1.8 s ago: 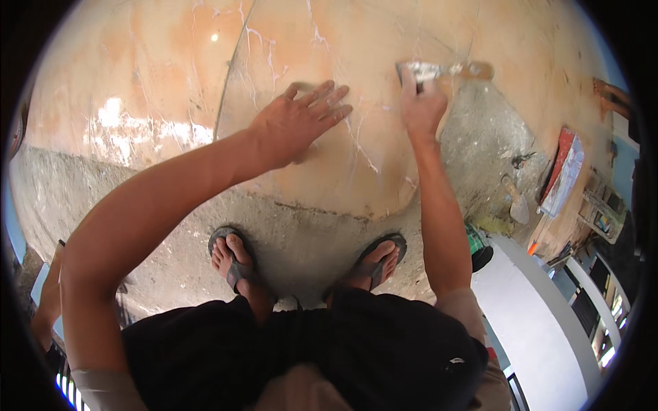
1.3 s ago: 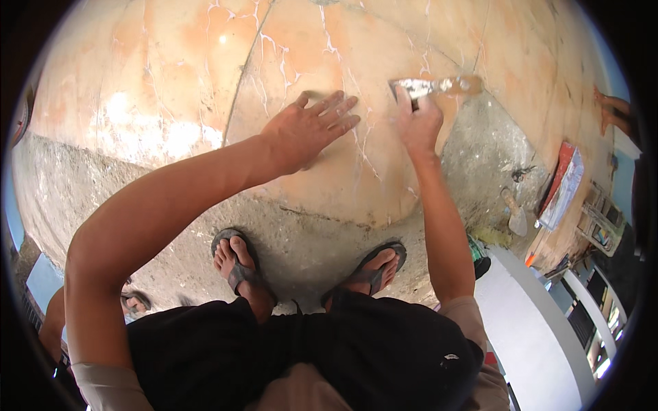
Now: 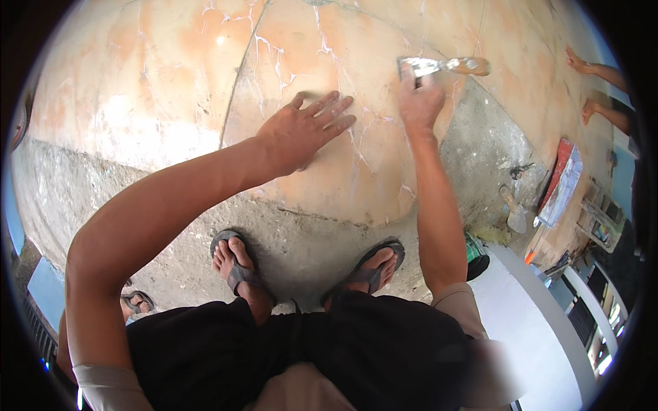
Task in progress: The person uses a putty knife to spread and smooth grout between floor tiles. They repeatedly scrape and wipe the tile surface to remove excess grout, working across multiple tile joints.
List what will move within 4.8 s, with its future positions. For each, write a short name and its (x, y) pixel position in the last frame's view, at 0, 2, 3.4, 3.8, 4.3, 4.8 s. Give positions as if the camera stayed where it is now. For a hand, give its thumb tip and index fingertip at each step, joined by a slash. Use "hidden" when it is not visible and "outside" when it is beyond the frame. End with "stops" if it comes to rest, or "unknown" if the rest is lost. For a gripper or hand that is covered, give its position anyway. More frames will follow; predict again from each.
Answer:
putty knife with wooden handle: (443, 66) (383, 95) (454, 109) (439, 139) (383, 185) (363, 167)
left hand: (305, 161)/(350, 119) (282, 161)/(297, 105) (276, 159)/(294, 99) (273, 165)/(291, 102) (267, 163)/(286, 103) (332, 169)/(320, 136)
right hand: (401, 72)/(403, 77) (356, 88)/(362, 85) (407, 120)/(409, 132) (403, 139)/(407, 152) (362, 182)/(369, 184) (330, 172)/(320, 181)

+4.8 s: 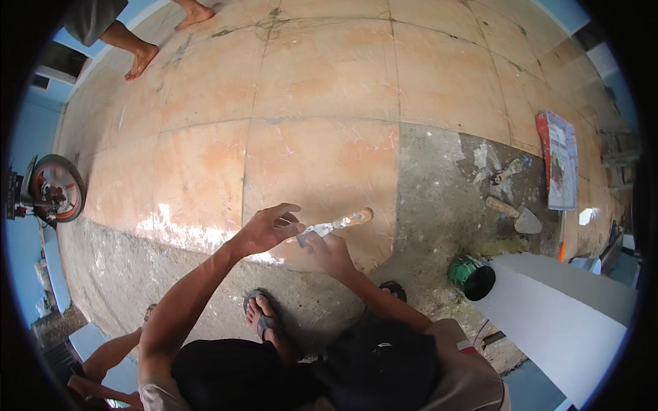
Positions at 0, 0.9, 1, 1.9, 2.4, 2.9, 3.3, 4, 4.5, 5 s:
putty knife with wooden handle: (335, 225) (312, 234) (319, 233) (366, 214) (363, 163) (339, 203) (331, 208) (330, 192) (320, 191) (321, 218)
left hand: (303, 229)/(298, 211) (287, 254)/(291, 261) (292, 252)/(296, 259) (291, 308)/(291, 296) (229, 247)/(209, 215) (234, 242)/(212, 202) stops
right hand: (312, 235)/(309, 244) (295, 237)/(301, 251) (303, 234)/(307, 248) (348, 213)/(359, 217) (338, 180)/(346, 184) (316, 211)/(328, 213) (311, 219)/(323, 217) (310, 206)/(316, 206) (299, 204)/(309, 204) (296, 218)/(304, 218)

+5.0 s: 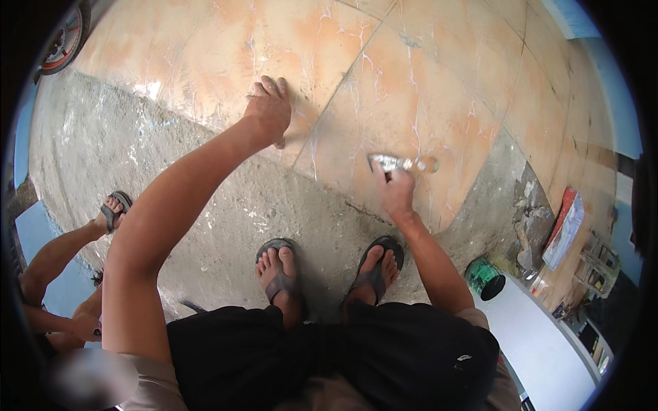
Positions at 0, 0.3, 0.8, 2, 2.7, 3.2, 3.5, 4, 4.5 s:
putty knife with wooden handle: (404, 163) (401, 158) (414, 114) (383, 126) (413, 112) (401, 158) (399, 169) (403, 140) (391, 174)
right hand: (378, 150)/(382, 153) (372, 151)/(376, 158) (378, 123)/(380, 124) (359, 131)/(358, 125) (378, 130)/(383, 135) (373, 151)/(376, 155) (370, 160)/(375, 170) (367, 153)/(371, 153) (369, 171)/(370, 174)

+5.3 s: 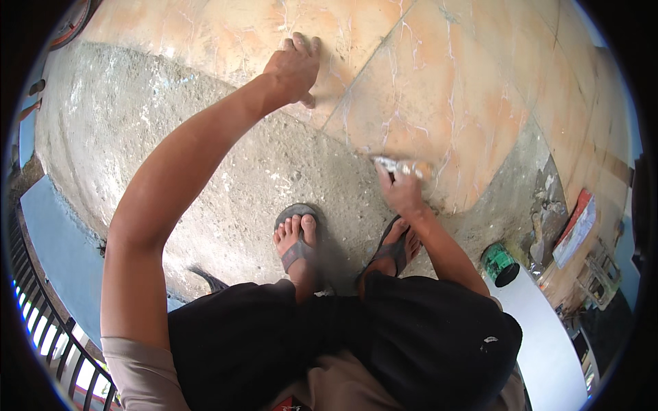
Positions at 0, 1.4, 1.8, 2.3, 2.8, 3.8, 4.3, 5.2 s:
putty knife with wooden handle: (403, 167) (408, 116) (411, 66) (427, 52) (434, 41) (412, 60) (424, 52) (418, 69)
right hand: (382, 151)/(386, 159) (380, 111)/(386, 112) (381, 79)/(384, 84) (393, 58)/(394, 67) (400, 46)/(403, 54) (386, 59)/(391, 69) (391, 58)/(395, 71) (386, 70)/(391, 84)

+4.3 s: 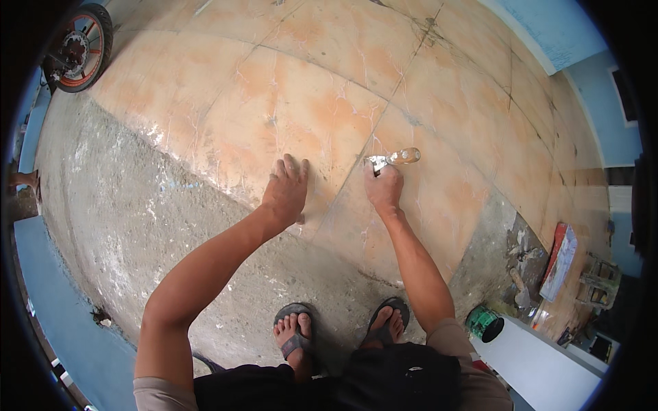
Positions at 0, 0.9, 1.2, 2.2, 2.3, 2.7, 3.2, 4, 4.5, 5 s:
putty knife with wooden handle: (393, 158) (388, 175) (395, 150) (399, 160) (399, 163) (386, 185) (387, 183) (389, 180) (386, 182) (377, 203)
right hand: (365, 169)/(369, 179) (361, 180)/(366, 192) (367, 157)/(372, 168) (369, 169)/(373, 173) (367, 173)/(371, 177) (358, 191)/(361, 192) (357, 187)/(362, 194) (356, 194)/(362, 195) (356, 200)/(361, 202) (348, 205)/(354, 208)

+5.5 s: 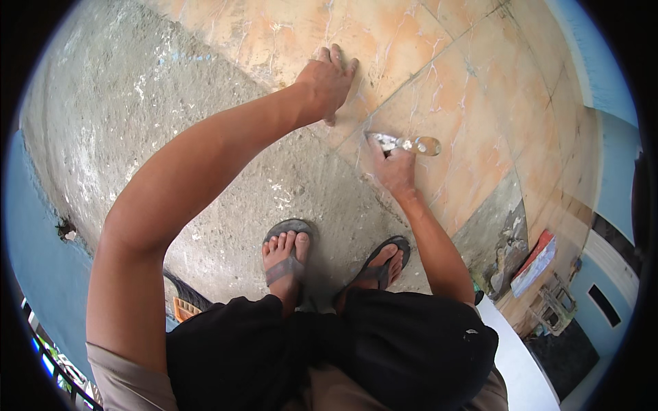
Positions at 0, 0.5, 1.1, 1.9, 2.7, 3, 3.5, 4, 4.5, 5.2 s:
putty knife with wooden handle: (403, 144) (390, 156) (420, 145) (412, 148) (398, 185) (403, 193) (426, 195) (444, 200) (461, 217) (436, 207)
left hand: (329, 115)/(354, 55) (327, 117)/(353, 58) (324, 116)/(351, 58) (324, 115)/(354, 57) (322, 112)/(352, 56) (320, 112)/(352, 56) (313, 111)/(348, 53) (311, 109)/(347, 52) (320, 113)/(347, 56) (414, 206)/(407, 204)
right hand: (375, 132)/(382, 139) (360, 147)/(365, 147) (382, 142)/(385, 148) (388, 137)/(391, 140) (381, 162)/(383, 168) (389, 177)/(391, 184) (398, 191)/(399, 194) (408, 199)/(409, 200) (444, 204)/(436, 212) (417, 198)/(400, 202)

